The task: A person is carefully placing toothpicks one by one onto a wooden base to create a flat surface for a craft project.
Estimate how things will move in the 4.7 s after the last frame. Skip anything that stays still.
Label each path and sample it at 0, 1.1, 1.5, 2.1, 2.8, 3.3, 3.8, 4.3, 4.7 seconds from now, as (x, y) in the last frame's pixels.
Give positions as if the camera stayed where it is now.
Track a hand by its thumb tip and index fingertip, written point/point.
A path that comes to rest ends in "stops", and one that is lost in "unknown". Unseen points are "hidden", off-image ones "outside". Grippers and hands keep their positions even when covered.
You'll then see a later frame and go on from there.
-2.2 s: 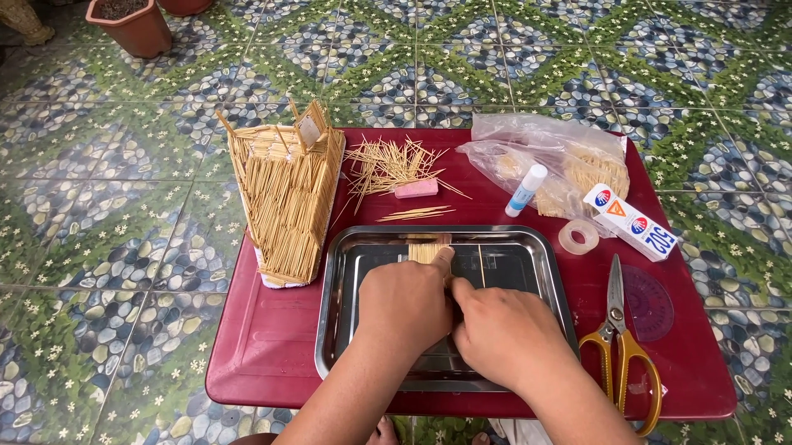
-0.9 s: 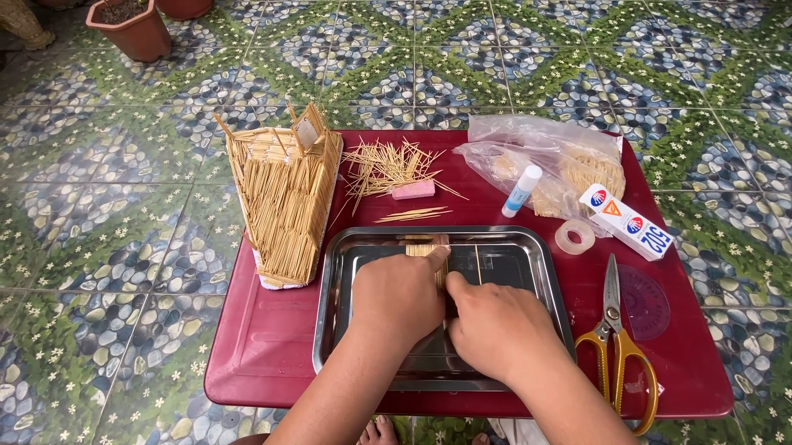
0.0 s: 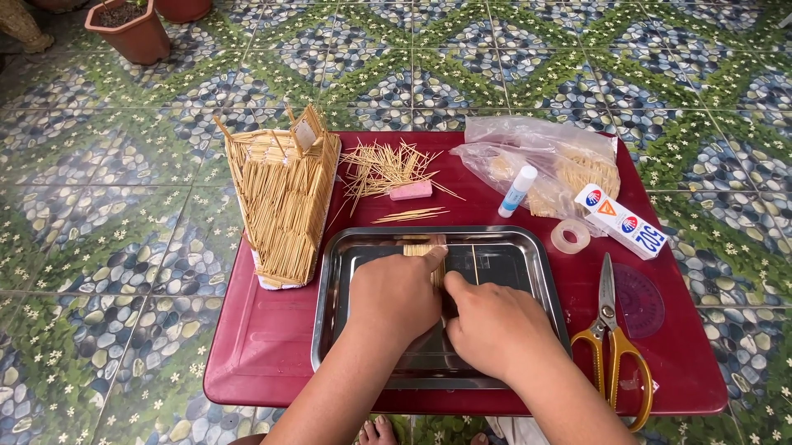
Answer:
wooden toothpick: hidden hidden hidden hidden hidden (420, 281) (432, 287) (442, 281) (440, 286)
left hand: (429, 284)/(442, 253) (428, 286)/(442, 254) (427, 286)/(441, 253) (425, 289)/(443, 252) (411, 276)/(429, 236) (428, 274)/(446, 263) (440, 284)/(458, 280) (443, 279)/(439, 282) (437, 273)/(429, 289)
right hand: (463, 316)/(462, 305) (461, 314)/(461, 302) (461, 314)/(461, 301) (461, 315)/(461, 302) (472, 295)/(462, 275) (455, 296)/(450, 255) (437, 322)/(437, 256) (439, 313)/(446, 249) (451, 300)/(448, 256)

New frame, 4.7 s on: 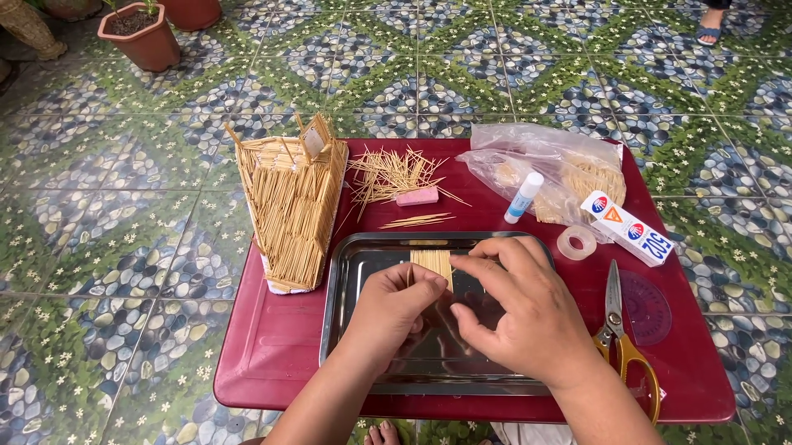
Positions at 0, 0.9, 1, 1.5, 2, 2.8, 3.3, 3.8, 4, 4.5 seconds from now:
wooden toothpick: (447, 290) (450, 299) (451, 299) (453, 296) (454, 295) (454, 294) (454, 300) (463, 296) (462, 301) (453, 294)
left hand: (443, 278)/(436, 294) (448, 290)/(445, 298) (453, 292)/(438, 306) (449, 291)/(444, 301) (459, 312)/(451, 316) (451, 287)/(451, 299) (454, 291)/(452, 302) (466, 307)/(457, 317) (465, 306)/(456, 317) (447, 282)/(443, 288)
right hand: (458, 305)/(455, 261) (485, 302)/(460, 295) (484, 297)/(444, 277) (469, 312)/(459, 279) (455, 300)/(456, 272) (450, 313)/(456, 263) (460, 307)/(451, 272) (478, 272)/(477, 278) (465, 288)/(462, 290) (454, 304)/(454, 298)

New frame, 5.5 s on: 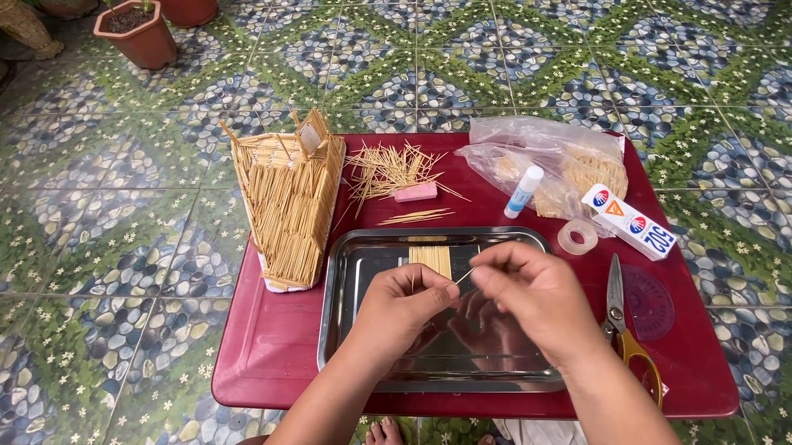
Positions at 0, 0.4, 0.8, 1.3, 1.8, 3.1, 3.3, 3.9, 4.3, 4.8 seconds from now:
wooden toothpick: (462, 278) (456, 274) (458, 277) (458, 280) (455, 270) (471, 256) (465, 257) (453, 260) (451, 268) (450, 269)
left hand: (457, 286)/(449, 298) (452, 282)/(445, 293) (452, 283)/(445, 296) (450, 282)/(444, 293) (445, 276)/(436, 288) (435, 274)/(438, 255) (433, 275)/(440, 253) (434, 278)/(440, 255) (435, 283)/(444, 257) (435, 291)/(450, 260)
right hand: (473, 276)/(469, 270) (487, 258)/(485, 275) (491, 270)/(469, 263) (504, 269)/(477, 262) (503, 271)/(485, 249) (479, 255)/(482, 267) (478, 260)/(482, 276) (460, 276)/(476, 292) (454, 282)/(471, 294) (456, 286)/(468, 292)

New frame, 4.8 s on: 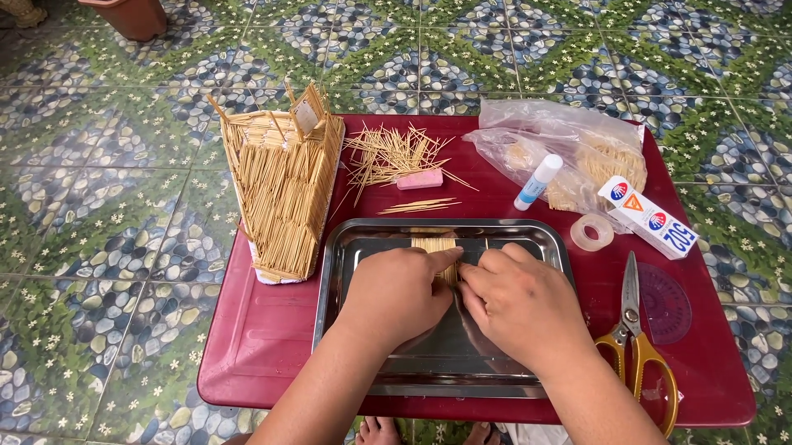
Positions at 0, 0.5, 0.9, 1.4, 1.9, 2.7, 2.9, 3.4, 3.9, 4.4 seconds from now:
right hand: (462, 282)/(474, 289) (464, 285)/(470, 284) (464, 288)/(469, 284) (469, 290)/(464, 281) (469, 296)/(464, 284) (472, 294)/(463, 271) (472, 296)/(468, 281) (473, 299)/(472, 289) (475, 301)/(467, 286) (476, 307)/(473, 298)

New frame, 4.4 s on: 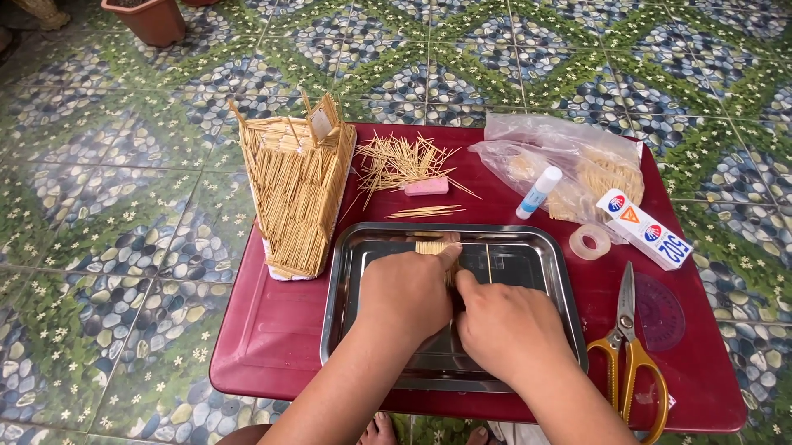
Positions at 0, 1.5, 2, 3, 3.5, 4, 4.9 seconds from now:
left hand: (436, 284)/(456, 250) (438, 281)/(457, 254) (442, 279)/(457, 255) (439, 282)/(456, 253) (430, 279)/(451, 246) (411, 252)/(434, 260) (441, 269)/(466, 269)
right hand: (479, 310)/(476, 301) (474, 310)/(471, 305) (474, 314)/(469, 303) (471, 311)/(472, 303) (470, 313)/(471, 298) (499, 283)/(482, 251) (501, 260)/(491, 264)

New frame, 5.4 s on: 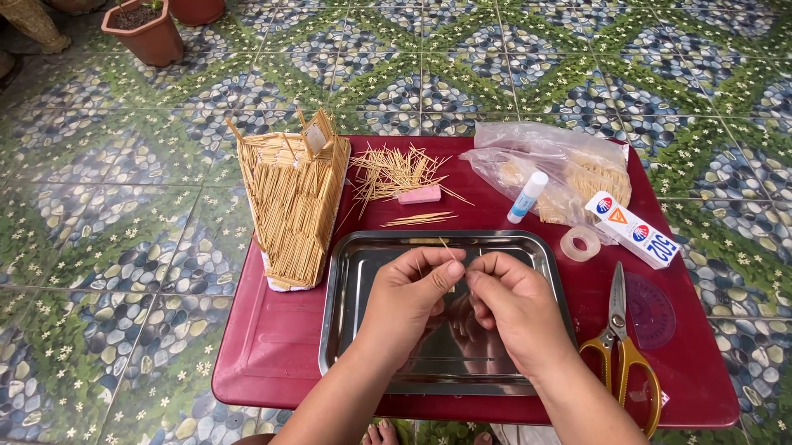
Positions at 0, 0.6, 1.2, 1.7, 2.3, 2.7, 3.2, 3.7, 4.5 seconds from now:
wooden toothpick: (454, 256) (463, 266) (461, 268) (455, 277) (469, 271) (459, 270) (472, 278) (475, 291) (474, 294)
left hand: (459, 267)/(462, 259) (463, 273)/(460, 273) (464, 275)/(461, 279) (465, 274)/(464, 278) (465, 275)/(460, 276) (462, 272)/(459, 280) (475, 284)/(468, 295) (473, 297)/(473, 303) (471, 291)/(475, 301)
right hand: (471, 273)/(467, 281) (490, 272)/(471, 241) (490, 280)/(461, 247) (488, 279)/(476, 253) (491, 261)/(484, 269) (480, 279)/(476, 276) (478, 279)/(475, 251) (504, 252)/(505, 232) (501, 252)/(494, 261)

